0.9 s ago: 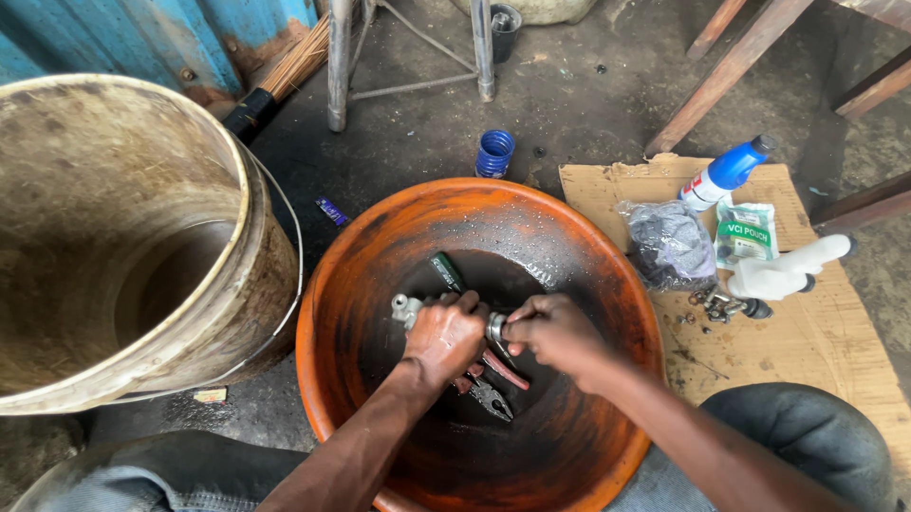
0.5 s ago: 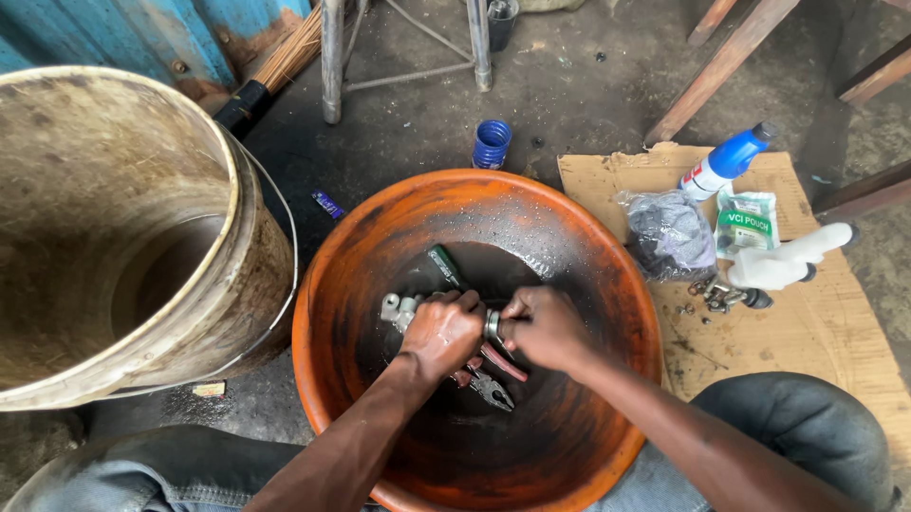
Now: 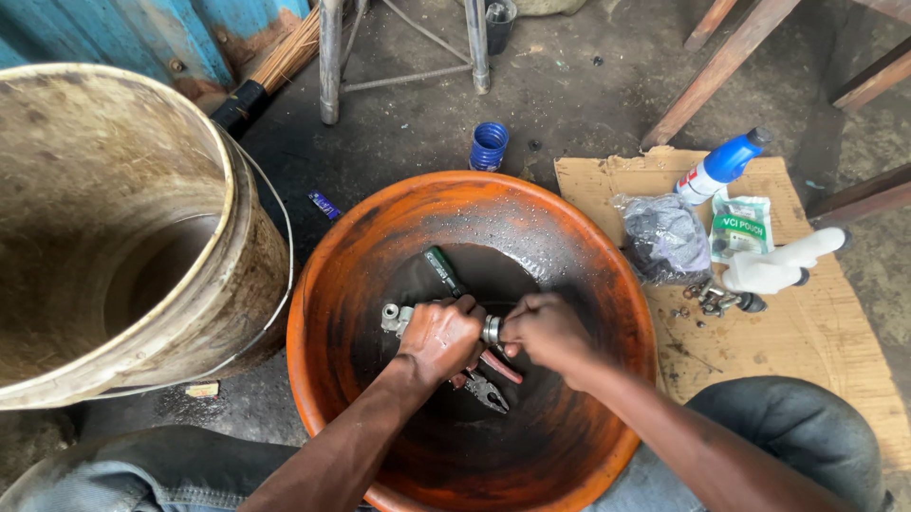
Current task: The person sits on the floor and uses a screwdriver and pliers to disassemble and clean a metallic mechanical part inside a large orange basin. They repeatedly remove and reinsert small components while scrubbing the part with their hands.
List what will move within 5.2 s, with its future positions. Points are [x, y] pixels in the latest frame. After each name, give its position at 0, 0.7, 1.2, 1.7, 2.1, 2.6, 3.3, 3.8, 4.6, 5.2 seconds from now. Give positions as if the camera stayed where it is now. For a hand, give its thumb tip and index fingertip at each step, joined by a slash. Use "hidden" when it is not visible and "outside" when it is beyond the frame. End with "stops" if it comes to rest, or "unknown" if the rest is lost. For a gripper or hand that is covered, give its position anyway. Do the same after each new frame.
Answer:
small brown piece of sandpaper: hidden [534, 329] hidden hidden hidden [504, 336] [493, 340] [497, 338] [517, 337] [502, 336]
left hand: [470, 343]/[469, 325] [460, 366]/[476, 330] [457, 356]/[473, 323] [460, 367]/[478, 333] [459, 361]/[475, 323] [455, 357]/[472, 327] [456, 356]/[481, 322] stops
right hand: [512, 332]/[512, 333] [530, 332]/[516, 326] [521, 348]/[493, 345] [513, 350]/[496, 347] [518, 351]/[492, 342] [496, 344]/[500, 317] [525, 328]/[495, 311] [488, 342]/[496, 308] [520, 350]/[510, 341] [495, 333]/[500, 328]

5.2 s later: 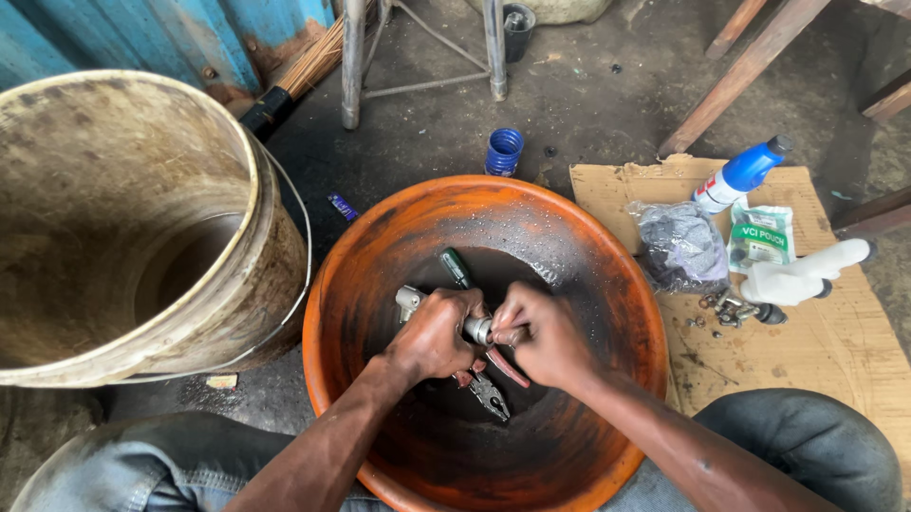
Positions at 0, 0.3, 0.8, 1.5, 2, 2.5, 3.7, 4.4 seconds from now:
silver metal mechanical part: [444, 316] [446, 313] [446, 311] [460, 318] [471, 349] [474, 355] [468, 344] [466, 352]
small brown piece of sandpaper: [510, 334] [514, 333] [522, 330] [531, 328] [527, 287] [523, 294] [565, 287] [503, 274]
left hand: [467, 347]/[477, 320] [460, 341]/[478, 319] [473, 350]/[479, 320] [496, 325]/[459, 300] [516, 337]/[485, 313] [512, 352]/[494, 325] [503, 326]/[512, 309] [507, 330]/[494, 285]
right hand: [502, 331]/[508, 325] [523, 336]/[500, 325] [518, 358]/[512, 357] [530, 338]/[527, 325] [502, 304]/[509, 292] [500, 319]/[500, 310] [555, 305]/[557, 289] [488, 297]/[491, 264]

